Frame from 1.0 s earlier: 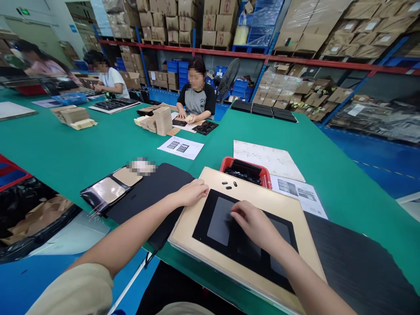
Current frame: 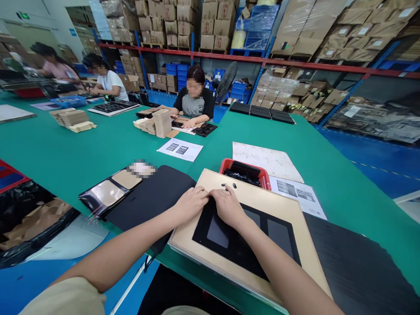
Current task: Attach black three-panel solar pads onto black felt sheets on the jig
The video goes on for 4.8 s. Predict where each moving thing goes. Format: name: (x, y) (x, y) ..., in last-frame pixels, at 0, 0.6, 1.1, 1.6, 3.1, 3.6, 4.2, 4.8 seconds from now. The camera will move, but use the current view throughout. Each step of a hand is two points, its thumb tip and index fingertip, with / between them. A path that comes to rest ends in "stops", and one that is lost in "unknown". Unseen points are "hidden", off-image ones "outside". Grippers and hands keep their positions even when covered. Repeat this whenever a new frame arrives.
black three-panel solar pad with felt backing: (246, 238) (246, 238) (246, 238) (246, 238) (246, 238) (250, 239) (252, 244) (258, 225)
left hand: (206, 202)/(209, 203) (204, 202)/(214, 201) (209, 223)/(214, 199) (203, 233)/(213, 198) (208, 194)/(206, 198) (207, 203)/(205, 211) (216, 273)/(244, 259) (227, 204)/(228, 178)
right hand: (218, 200)/(209, 197) (200, 267)/(198, 237) (283, 233)/(287, 220) outside/(310, 287) (311, 245)/(311, 229) (306, 251)/(308, 231) (286, 272)/(281, 242) (329, 241)/(326, 238)

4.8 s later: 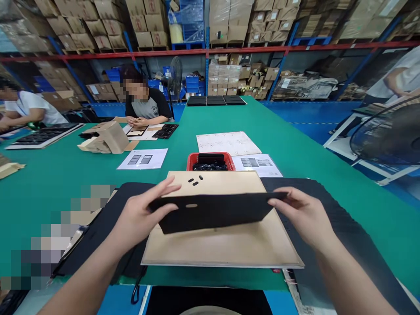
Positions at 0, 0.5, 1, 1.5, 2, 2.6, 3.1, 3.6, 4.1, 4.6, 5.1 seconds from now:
black three-panel solar pad with felt backing: (215, 211) (218, 222) (222, 225) (221, 228) (218, 228) (217, 229) (217, 229) (217, 229) (222, 235) (220, 238) (220, 238)
small black oval piece: (201, 178) (201, 178) (201, 178) (201, 178) (200, 177) (199, 177) (194, 196) (197, 196) (203, 206) (201, 215) (202, 216)
left hand: (176, 205)/(175, 179) (191, 218)/(191, 198) (198, 232)/(193, 204) (204, 236)/(193, 206) (194, 221)/(188, 201) (191, 216)/(192, 200) (190, 200)/(192, 196) (196, 196)/(198, 203) (183, 228)/(198, 217) stops
right hand: (267, 200)/(268, 198) (243, 206)/(244, 191) (245, 207)/(246, 191) (204, 179)/(202, 178) (202, 178)/(202, 178) (196, 178)/(199, 178) (200, 195)/(188, 187) (199, 194)/(203, 198) (207, 205)/(208, 209) (205, 213)/(206, 217) (205, 213)/(208, 218)

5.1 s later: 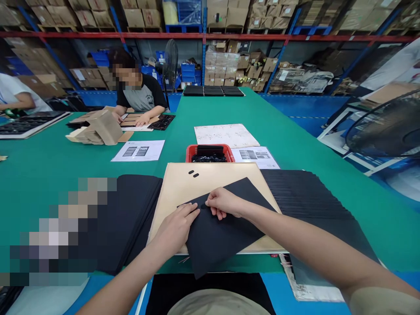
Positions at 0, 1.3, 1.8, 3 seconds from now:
black three-panel solar pad with felt backing: (223, 227) (225, 227) (224, 210) (263, 219)
left hand: (187, 218)/(199, 210) (190, 217)/(206, 204) (196, 210)/(199, 194) (229, 231)/(234, 199)
right hand: (207, 203)/(211, 208) (220, 200)/(215, 204) (216, 200)/(207, 193) (331, 227)/(333, 222)

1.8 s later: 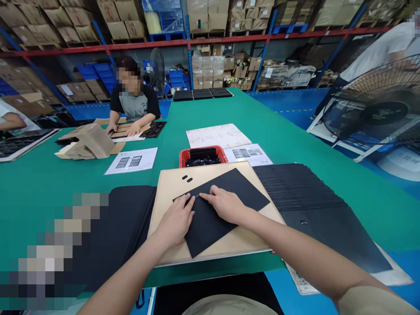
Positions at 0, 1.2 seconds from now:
black three-panel solar pad with felt backing: (220, 213) (261, 217)
left hand: (192, 216)/(194, 200) (226, 234)/(228, 201)
right hand: (211, 203)/(202, 197) (325, 218)/(327, 213)

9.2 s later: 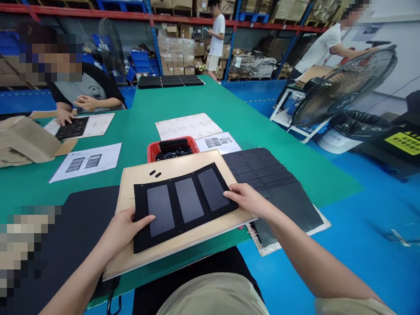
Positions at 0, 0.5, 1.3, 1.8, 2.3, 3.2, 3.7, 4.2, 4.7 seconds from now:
right hand: (225, 193)/(238, 198) (229, 195)/(231, 196) (228, 197)/(233, 199) (219, 189)/(225, 188) (156, 202)/(153, 204) (146, 199)/(131, 207) unknown

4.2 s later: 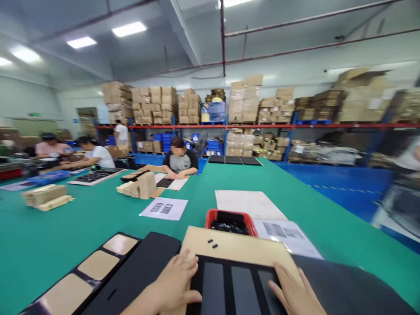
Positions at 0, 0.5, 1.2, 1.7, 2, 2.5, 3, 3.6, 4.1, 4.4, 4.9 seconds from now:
black three-panel solar pad: (241, 289) (241, 289) (241, 289) (241, 289) (241, 289) (241, 289) (241, 289) (247, 314) (243, 303) (240, 287) hidden
black felt sheet with oval slot: hidden hidden hidden hidden hidden hidden hidden hidden hidden (239, 292) outside
left hand: (201, 305)/(203, 267) (200, 296)/(198, 265) (206, 300)/(199, 265) (204, 297)/(200, 267) (203, 292)/(201, 267) (189, 267)/(193, 268) (191, 261)/(192, 270) outside outside/(215, 309) (196, 270)/(201, 243) outside/(208, 274)

